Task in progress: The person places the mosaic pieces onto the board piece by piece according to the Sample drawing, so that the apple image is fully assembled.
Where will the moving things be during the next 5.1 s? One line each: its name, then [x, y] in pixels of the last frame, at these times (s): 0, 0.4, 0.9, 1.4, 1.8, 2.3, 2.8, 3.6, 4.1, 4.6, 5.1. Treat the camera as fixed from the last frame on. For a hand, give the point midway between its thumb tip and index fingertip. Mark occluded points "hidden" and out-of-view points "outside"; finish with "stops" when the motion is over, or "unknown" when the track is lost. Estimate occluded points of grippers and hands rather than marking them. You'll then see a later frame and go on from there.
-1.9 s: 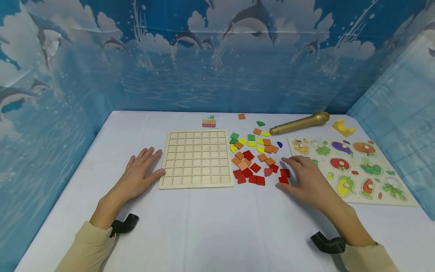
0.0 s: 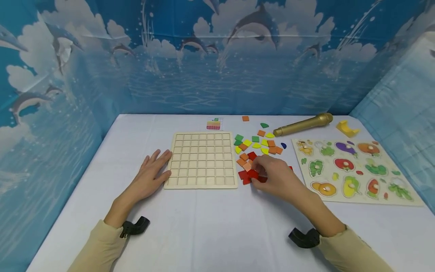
red square tile: [253, 174] [226, 171] [194, 167] [176, 171] stops
right hand: [259, 176] [232, 173] [200, 168] [183, 172] [180, 174] [181, 173] [201, 164] [247, 156] [259, 156] stops

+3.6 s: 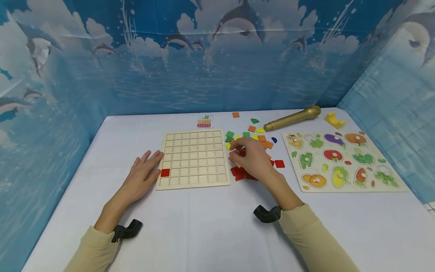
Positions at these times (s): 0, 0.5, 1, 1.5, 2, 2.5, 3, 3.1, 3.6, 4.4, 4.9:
red square tile: [243, 152] [244, 152] [245, 152] [244, 151] [243, 151] [242, 152] [243, 152] [241, 152] [216, 156] [176, 171] [173, 173]
right hand: [237, 152] [249, 152] [250, 152] [249, 152] [247, 150] [246, 152] [246, 150] [245, 151] [220, 157] [180, 171] [179, 173]

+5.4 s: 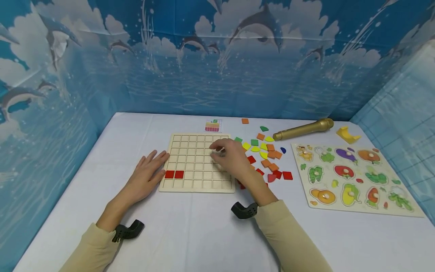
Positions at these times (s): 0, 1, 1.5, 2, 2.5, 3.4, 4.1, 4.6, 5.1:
orange square tile: [241, 150] [241, 150] [240, 149] [214, 157] [208, 165] stops
yellow square tile: [246, 146] [246, 146] [246, 146] [246, 146] [246, 146] hidden [249, 146] [247, 147] [230, 146]
right hand: [217, 152] [245, 150] [245, 149] [220, 159] [213, 167] [227, 152] [253, 146] [253, 146] [235, 146]

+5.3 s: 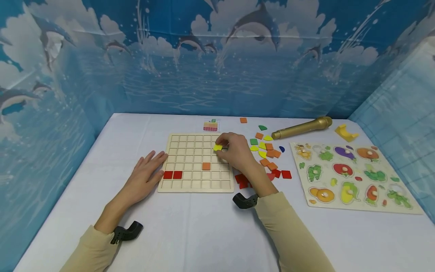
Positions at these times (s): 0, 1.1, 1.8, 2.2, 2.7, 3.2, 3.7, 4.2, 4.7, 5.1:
yellow square tile: [217, 148] [206, 152] stops
yellow quarter-circle tile: hidden hidden hidden [234, 153] [235, 155] [237, 155] [230, 151] [203, 149] [197, 152] [198, 152]
right hand: [224, 148] [213, 152] [233, 149] [239, 153] [240, 155] [242, 156] [235, 152] [210, 150] [204, 152] [207, 151]

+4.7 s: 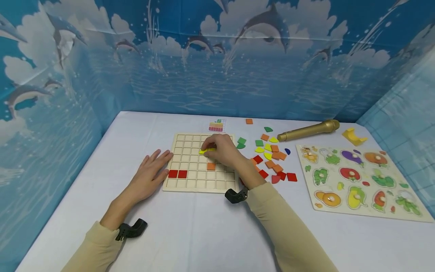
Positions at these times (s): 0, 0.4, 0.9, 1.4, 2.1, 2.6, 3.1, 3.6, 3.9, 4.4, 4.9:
yellow quarter-circle tile: [259, 150] [259, 150] [259, 150] [259, 150] [257, 151] [258, 146] [256, 142] [248, 143] [241, 146] [227, 148] [219, 152]
right hand: [210, 152] [212, 151] [240, 151] [263, 151] [264, 152] [262, 147] [259, 143] [252, 143] [249, 145] [238, 146] [229, 152]

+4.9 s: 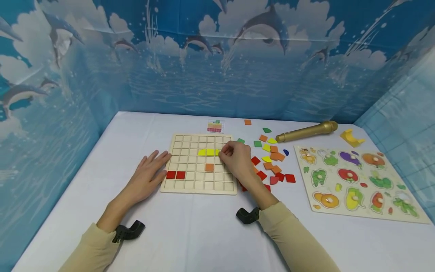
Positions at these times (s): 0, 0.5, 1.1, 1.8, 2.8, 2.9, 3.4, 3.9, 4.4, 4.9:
green square tile: [258, 144] [257, 144] [257, 144] [249, 144] [205, 144] stops
right hand: [227, 153] [245, 144] [261, 144] [255, 142] [209, 144] [207, 144] [207, 145] [227, 138] [250, 141] [246, 143]

